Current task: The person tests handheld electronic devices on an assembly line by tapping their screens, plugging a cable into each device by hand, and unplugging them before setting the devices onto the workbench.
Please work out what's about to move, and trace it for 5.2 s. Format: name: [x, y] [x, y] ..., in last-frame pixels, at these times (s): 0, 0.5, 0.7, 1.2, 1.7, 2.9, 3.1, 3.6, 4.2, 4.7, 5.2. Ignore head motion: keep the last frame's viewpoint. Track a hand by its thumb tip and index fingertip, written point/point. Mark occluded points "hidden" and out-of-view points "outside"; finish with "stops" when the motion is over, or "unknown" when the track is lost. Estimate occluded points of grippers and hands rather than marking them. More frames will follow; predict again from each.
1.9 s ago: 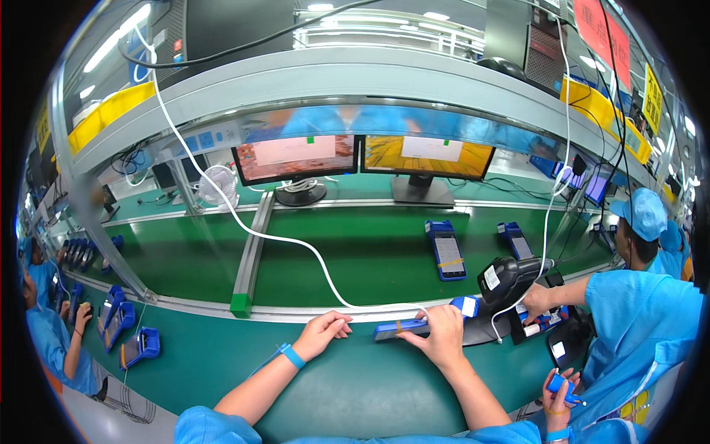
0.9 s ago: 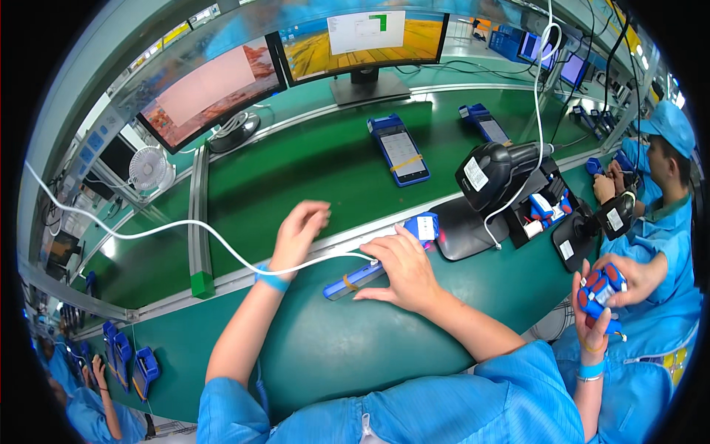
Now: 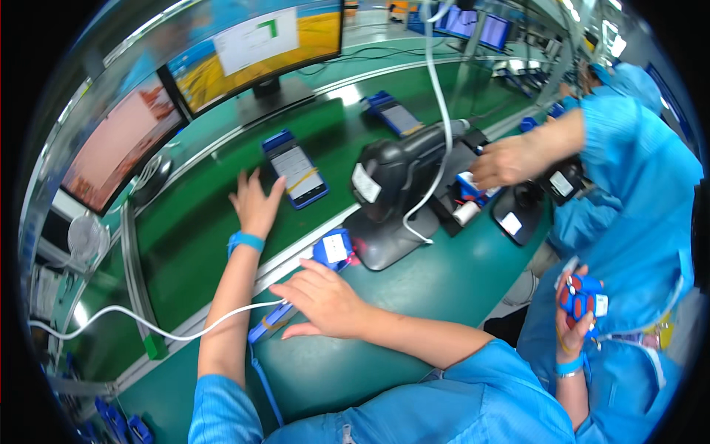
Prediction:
blue handheld terminal: [294, 170] [285, 177] [273, 231] [183, 409] [394, 364] [387, 331] [378, 337] [384, 338] [460, 289] [501, 234] [493, 241]
white USB cable: [445, 117] [445, 117] [445, 117] [445, 117] [473, 136] [344, 273] [344, 261] [356, 254] [398, 176] [492, 133] [458, 139]
left hand: [283, 180]/[255, 170] [275, 188]/[269, 175] [233, 248]/[233, 224] [169, 430]/[157, 413] [337, 365]/[352, 347] [359, 355]/[371, 313] [329, 362]/[338, 341] [285, 313]/[280, 293] [291, 323]/[275, 292] [289, 323]/[273, 294] [286, 320]/[273, 292]
right hand: [286, 336]/[275, 288] [282, 336]/[271, 290] [285, 331]/[277, 285] [438, 240]/[445, 227] [458, 255]/[462, 251] [391, 338]/[394, 331] [394, 336]/[397, 331] [374, 348]/[378, 326] [426, 308]/[451, 277] [477, 248]/[498, 222] [466, 257]/[487, 228]

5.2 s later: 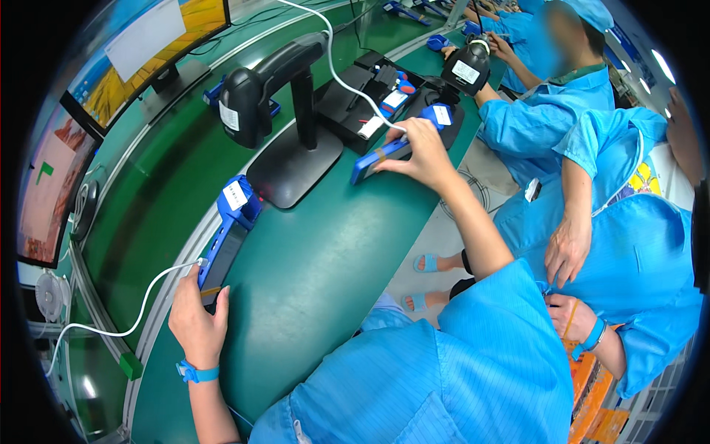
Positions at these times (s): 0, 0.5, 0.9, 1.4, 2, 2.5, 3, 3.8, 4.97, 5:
blue handheld terminal: [225, 244] [213, 244] [245, 284] [260, 309] [239, 297] [243, 296] [244, 294] [241, 305] [204, 384] [191, 388]
blue handheld terminal: [402, 144] [359, 177] stops
blue handheld terminal: [216, 97] [216, 97] [216, 97] [216, 97] [214, 122] [218, 124] [196, 131] [215, 253] [192, 283] [192, 283]
white USB cable: [117, 335] [117, 335] [117, 335] [112, 373] [107, 367] [106, 354] [123, 379] [114, 379] [115, 323] [116, 321]
white USB cable: [331, 55] [286, 75] [294, 38] stops
left hand: [220, 291]/[195, 265] [194, 288]/[180, 264] [198, 328]/[187, 309] [238, 360]/[208, 316] [226, 136]/[208, 118] [228, 137]/[209, 118] [204, 139]/[191, 140] [201, 305]/[193, 271] [207, 412]/[192, 391] [196, 420]/[179, 400]
right hand: [379, 169]/[390, 133] [334, 212]/[334, 166] [294, 266]/[294, 223] [266, 348]/[236, 320] [268, 351]/[231, 326] [269, 355]/[231, 329] [260, 359]/[226, 335] [257, 342]/[230, 324] [197, 259]/[200, 260] [198, 259]/[200, 260]

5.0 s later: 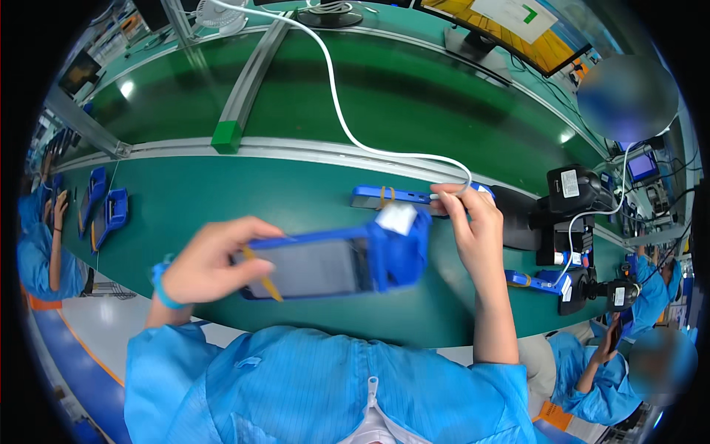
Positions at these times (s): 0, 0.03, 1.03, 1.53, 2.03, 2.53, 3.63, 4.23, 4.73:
blue handheld terminal: [331, 262] [313, 248] [190, 92] [187, 87] [184, 88] [181, 88] [155, 96] stops
blue handheld terminal: [546, 284] [546, 284] [546, 284] [546, 284] [546, 284] [546, 284] [530, 278] [449, 282] [396, 280]
blue handheld terminal: [419, 200] [419, 200] [416, 203] [423, 205] [469, 191] [436, 191] stops
white USB cable: [342, 122] [338, 120] [211, 48] [325, 84] stops
white USB cable: [616, 209] [616, 209] [616, 209] [616, 209] [616, 209] [616, 209] [616, 209] [588, 167] [641, 230]
left hand: [271, 269]/[279, 239] [249, 260]/[256, 228] [181, 104]/[175, 101] [182, 138]/[180, 126] [176, 134]/[176, 124] [169, 132]/[171, 123] [234, 206]/[257, 204] [389, 294]/[407, 269] [331, 284]/[341, 261]
right hand: [444, 196]/[436, 195] [440, 194]/[432, 193] [409, 202]/[414, 198] [386, 215]/[412, 190] [436, 195]/[463, 179] [395, 202]/[421, 174] [507, 287]/[538, 265] [419, 280]/[431, 283] [485, 298]/[477, 289]

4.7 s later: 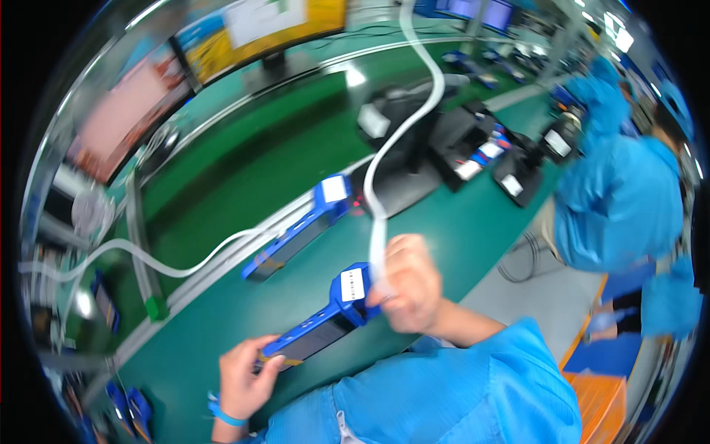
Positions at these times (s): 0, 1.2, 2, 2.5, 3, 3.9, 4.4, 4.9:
blue handheld terminal: [319, 325] [134, 255] [109, 283] stops
blue handheld terminal: [300, 231] [300, 231] [300, 231] [312, 228] stops
white USB cable: [427, 109] [362, 145] [411, 120] [406, 122] [403, 124] stops
left hand: [281, 359]/[273, 339] [133, 287]/[123, 286] [234, 323]/[228, 306] [291, 258]/[283, 234] [294, 263]/[288, 237] [286, 262]/[286, 239] stops
right hand: [371, 304]/[371, 294] [358, 268]/[357, 272] [424, 225]/[422, 226] [421, 229]/[424, 230] stops

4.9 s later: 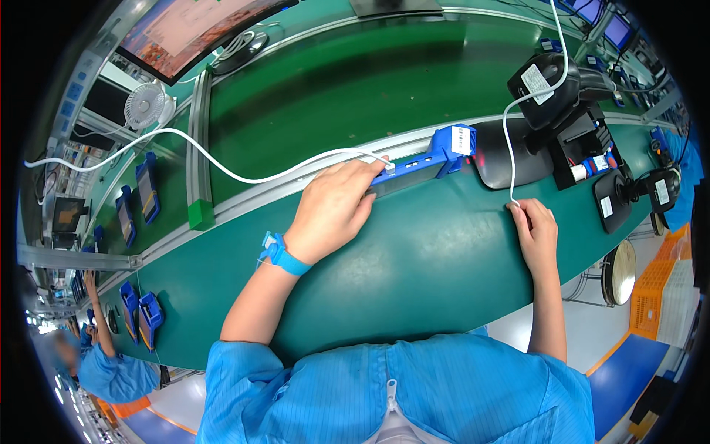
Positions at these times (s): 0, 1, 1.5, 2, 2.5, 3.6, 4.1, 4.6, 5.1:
blue handheld terminal: [413, 166] [403, 170] [401, 176] [424, 182] [392, 159] [86, 250] stops
white USB cable: [202, 151] [202, 151] [176, 111] [139, 135] [151, 212] [151, 175] [168, 172] [193, 137] [185, 142]
white USB cable: [538, 94] [603, 21] stops
left hand: [368, 199]/[377, 172] [396, 190]/[389, 174] [392, 189]/[387, 180] [397, 205]/[397, 184] [374, 174]/[367, 155] [131, 186]/[132, 178] outside [296, 428]/[329, 424] outside
right hand: [513, 208]/[515, 208] [426, 171]/[412, 149] [417, 153]/[424, 168] [463, 117]/[455, 150] [356, 305]/[362, 296] [365, 244]/[358, 250] [374, 233]/[368, 239] [383, 232]/[379, 238] [375, 229]/[373, 238]

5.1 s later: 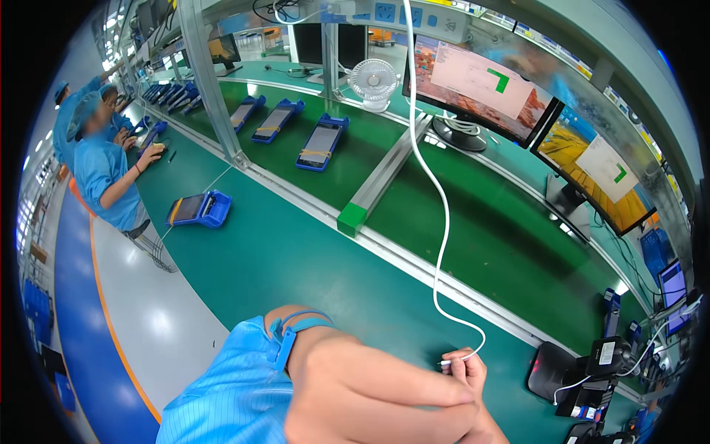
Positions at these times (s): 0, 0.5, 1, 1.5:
white USB cable: [439, 189] [437, 184] [463, 181] [464, 126]
left hand: outside outside outside/[386, 443] outside/[477, 439]

